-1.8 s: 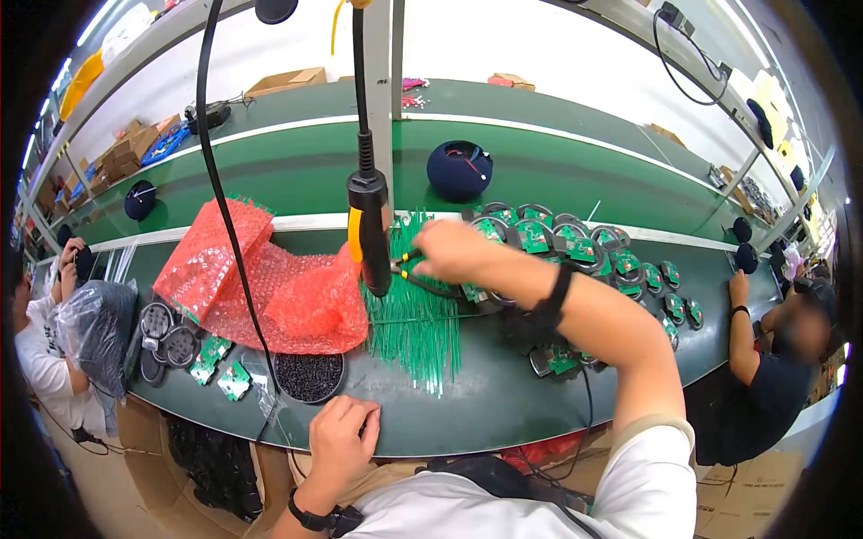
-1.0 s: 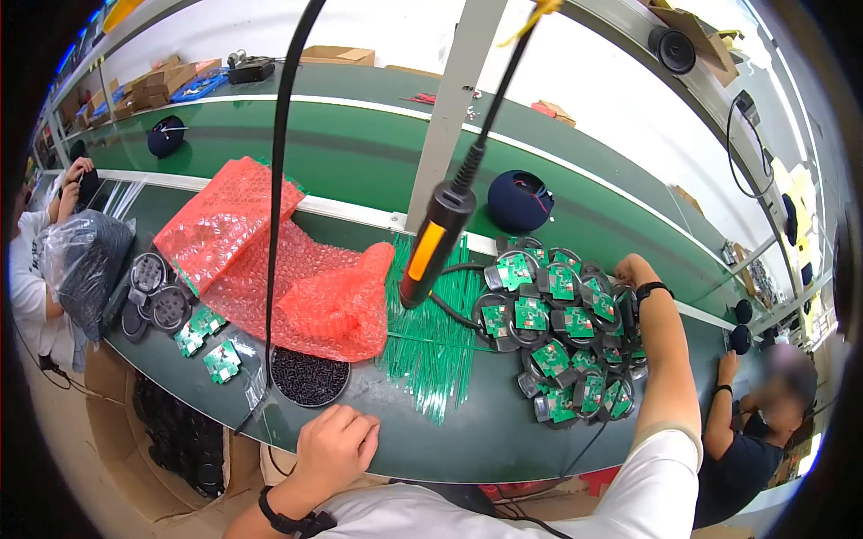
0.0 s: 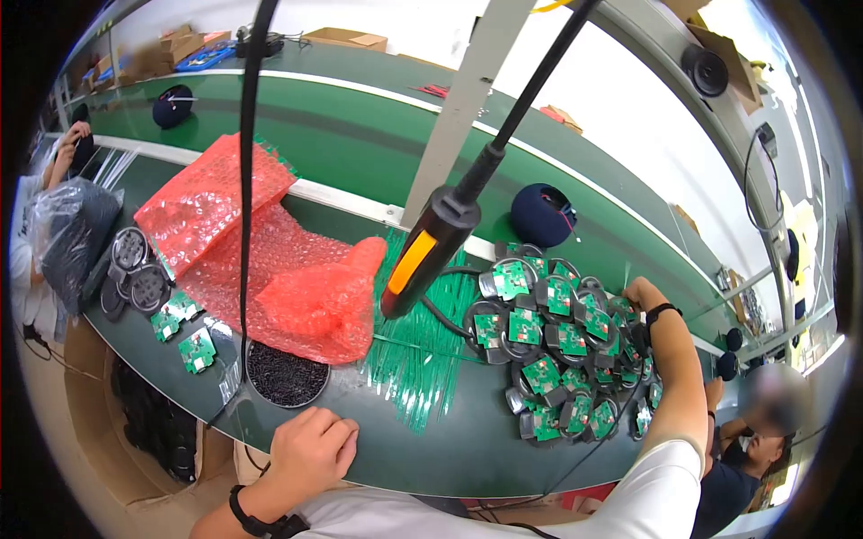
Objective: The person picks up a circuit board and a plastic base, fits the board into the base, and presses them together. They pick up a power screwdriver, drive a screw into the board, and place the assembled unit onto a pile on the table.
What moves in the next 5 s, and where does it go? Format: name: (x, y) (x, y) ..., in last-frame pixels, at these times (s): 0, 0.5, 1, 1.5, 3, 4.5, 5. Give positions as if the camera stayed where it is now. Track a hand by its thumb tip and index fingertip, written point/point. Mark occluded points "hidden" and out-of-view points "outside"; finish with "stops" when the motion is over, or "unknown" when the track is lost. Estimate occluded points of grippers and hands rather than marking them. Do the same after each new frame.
black and yellow cutting pliers: (438, 290) (438, 290) (438, 290) (438, 290) (472, 212) (288, 132) (286, 128)
white zip tie: (627, 274) (639, 230) (329, 474) (81, 227) hidden hidden hidden
white zip tie: (183, 100) (183, 100) (183, 100) (183, 100) (183, 100) (281, 105) (289, 103)
left hand: (350, 437)/(352, 433) (349, 438)/(347, 433) (355, 477)/(358, 467) (103, 250)/(104, 246) (177, 121)/(185, 111) (252, 121)/(263, 110) (258, 120)/(270, 109)
right hand: (629, 301)/(630, 307) (641, 259)/(645, 269) (380, 486)/(387, 477) (377, 494)/(376, 481) (491, 220)/(477, 234) (282, 146)/(288, 131) (278, 145)/(284, 130)

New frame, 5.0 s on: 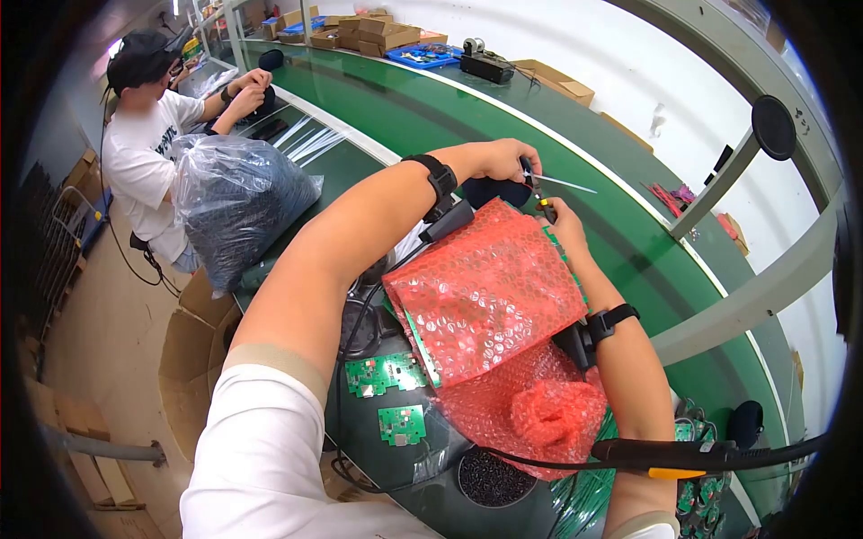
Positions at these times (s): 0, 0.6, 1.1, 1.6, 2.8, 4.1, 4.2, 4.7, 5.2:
black and yellow cutting pliers: (542, 201) (548, 203) (562, 215) (639, 306) (623, 414) stops
white zip tie: (562, 183) (574, 183) (591, 186) (492, 173) hidden hidden hidden hidden hidden
green circuit board: (402, 424) (402, 424) (402, 424) (402, 424) (402, 424) (509, 537) (537, 534) (583, 508) (570, 515)
round black plastic base: (357, 327) (357, 327) (357, 327) (357, 327) (357, 327) (357, 327) (357, 327) (348, 312) (465, 514)
left hand: (522, 184)/(537, 176) (532, 186)/(546, 181) (560, 190)/(555, 191) (456, 168)/(448, 165) (475, 509)/(481, 506) outside/(497, 528) (444, 474)/(432, 435) (344, 325)/(318, 300) (441, 529)/(447, 494)
right hand: (534, 219)/(541, 203) (539, 216)/(548, 206) (557, 225)/(569, 224) (628, 317)/(628, 314) (623, 493)/(625, 490) outside/(522, 523) outside/(549, 519) (588, 509)/(597, 494) (576, 518)/(584, 500)

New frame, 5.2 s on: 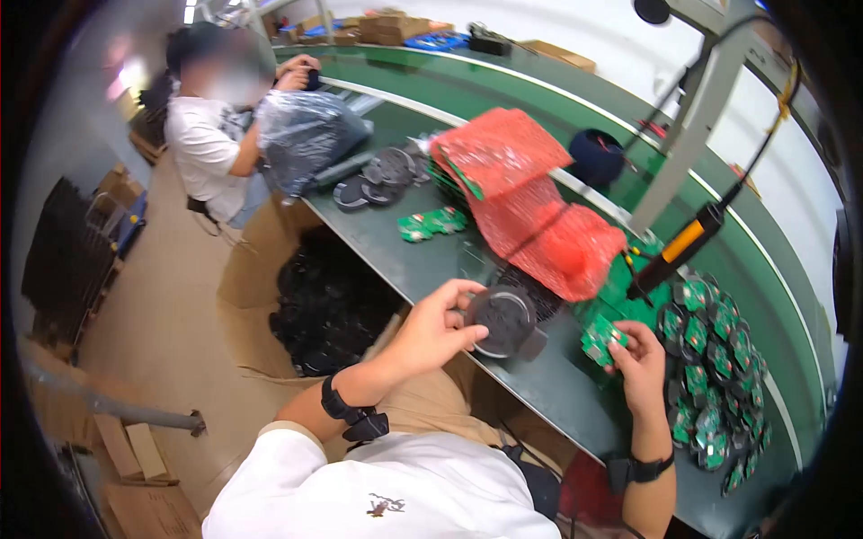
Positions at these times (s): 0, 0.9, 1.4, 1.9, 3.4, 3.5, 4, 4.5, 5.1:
round black plastic base: (503, 322) (559, 372) (568, 380) (570, 375) (573, 355) (571, 356) (569, 361) stops
left hand: (482, 332)/(485, 290) (540, 387)/(557, 343) (555, 419)/(582, 343) (544, 410)/(572, 347) (563, 361)/(569, 339) (563, 365)/(571, 340) (554, 361)/(569, 340) stops
right hand: (611, 344)/(614, 326) (603, 346)/(608, 330) (603, 343)/(608, 327) (600, 349)/(604, 332) (575, 370)/(580, 342) (575, 370)/(578, 344) stops

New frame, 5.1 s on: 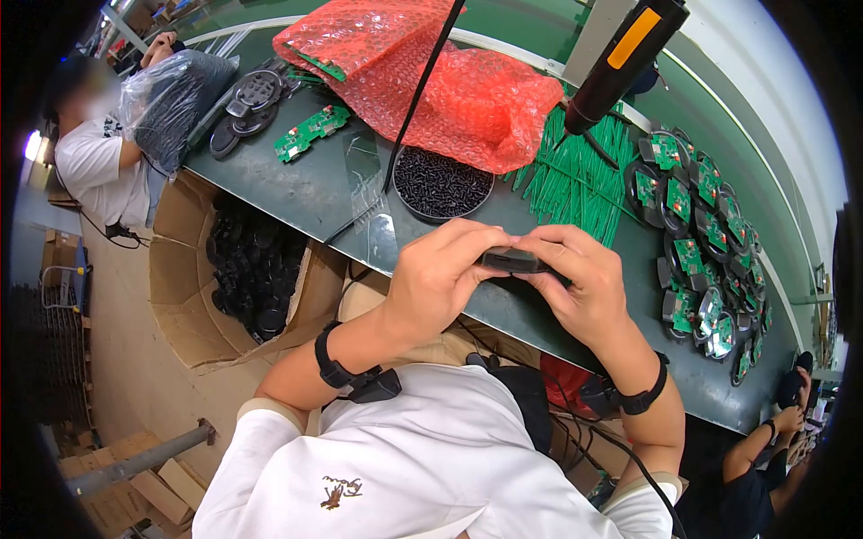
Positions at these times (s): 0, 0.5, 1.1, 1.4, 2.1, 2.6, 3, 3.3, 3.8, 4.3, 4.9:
round black plastic base: (514, 261) (513, 264) (495, 268) (495, 271) (493, 273) (492, 273) (495, 273) (490, 273) stops
black and orange power screwdriver: (624, 61) (624, 61) (624, 61) (624, 61) (624, 61) (624, 61) (624, 61) (624, 61) (646, 71) (593, 155) (537, 178)
left hand: (491, 263)/(504, 235) (485, 265)/(504, 239) (471, 290)/(487, 268) (481, 329)/(490, 279) (485, 328)/(490, 276) (482, 327)/(494, 275) (477, 297)/(483, 258) (455, 185)/(452, 174) (455, 164)/(444, 152) (457, 246)/(463, 235) (471, 258)/(475, 237)
right hand: (528, 276)/(519, 238) (527, 277)/(519, 243) (538, 282)/(510, 258) (526, 280)/(517, 250) (513, 290)/(510, 252) (513, 292)/(511, 250) (514, 290)/(513, 251) (518, 282)/(516, 251) (624, 111)/(651, 87) (572, 152)/(569, 114) (500, 158)/(529, 120)

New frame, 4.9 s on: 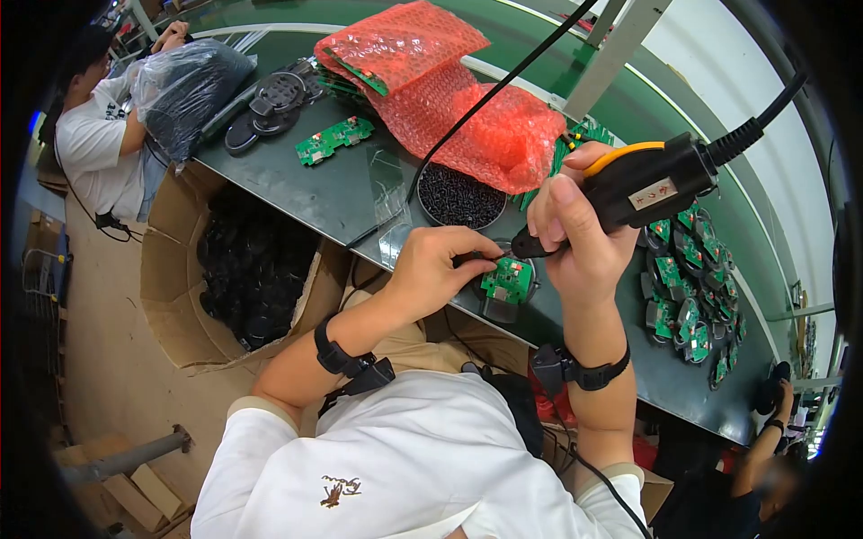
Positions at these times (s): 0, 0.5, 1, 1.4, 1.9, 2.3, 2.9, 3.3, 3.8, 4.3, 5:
round black plastic base: (506, 283) (508, 283) (508, 283) (508, 282) (505, 283) (506, 283) (496, 292) (507, 280) (523, 290) (659, 312) (683, 137)
black and orange power screwdriver: (623, 193) (621, 195) (609, 191) (602, 189) (593, 192) (590, 198) (649, 144) (624, 77) stops
left hand: (488, 266)/(493, 248) (493, 277)/(499, 245) (493, 279)/(498, 245) (496, 278)/(501, 243) (494, 279)/(497, 245) (495, 278)/(498, 246) (478, 331)/(503, 267) (505, 314)/(513, 260) (499, 296)/(515, 271) (499, 300)/(517, 266) (506, 286)/(508, 277)
right hand: (548, 180)/(568, 154) (546, 178)/(568, 157) (536, 175)/(554, 159) (526, 175)/(544, 161) (514, 186)/(530, 186) (510, 194)/(528, 180) (627, 188)/(659, 158) (532, 293)/(540, 270) (537, 298)/(546, 279) (666, 314)/(679, 295) (686, 147)/(693, 147)

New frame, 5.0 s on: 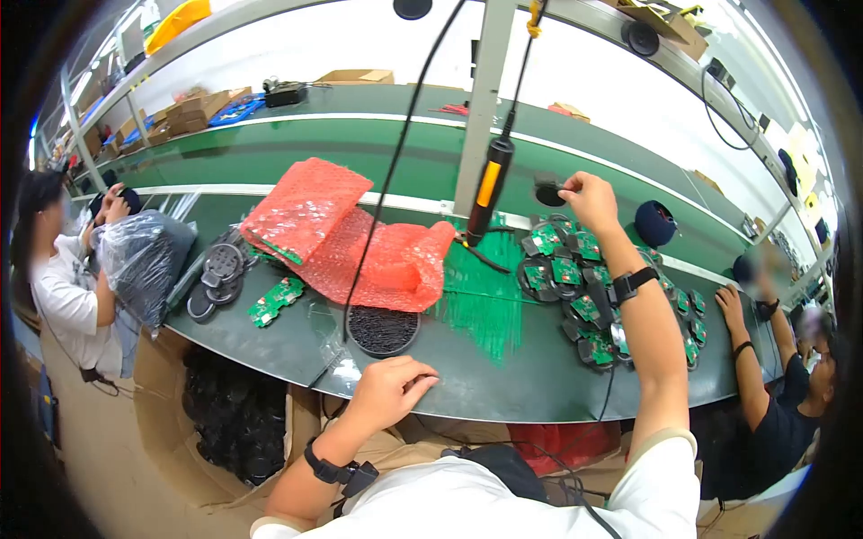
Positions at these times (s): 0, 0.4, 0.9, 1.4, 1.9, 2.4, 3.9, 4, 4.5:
round black plastic base: (550, 193) (687, 259) (716, 361) (713, 371) (713, 371) (713, 371) hidden hidden hidden
green circuit board: (264, 311) (264, 311) (264, 311) (264, 311) (264, 311) (266, 305) (369, 379) (345, 372) (278, 305)
green circuit board: (287, 291) (287, 291) (287, 291) (287, 291) (287, 291) (287, 291) (410, 369) (414, 374) (412, 359)
left hand: (436, 383)/(435, 376) (433, 383)/(433, 376) (433, 391)/(433, 383) (435, 390)/(433, 382) (430, 395)/(427, 387) (273, 313)/(251, 286) (381, 394)/(386, 365) (359, 384)/(361, 355) (242, 278)/(223, 262)
right hand: (563, 194)/(570, 190) (694, 265)/(703, 264) (716, 368)/(717, 369) (657, 303)/(657, 301) (429, 438)/(425, 443) (422, 361)/(432, 357) (397, 379)/(398, 361) (403, 387)/(401, 369) (399, 366)/(397, 349)

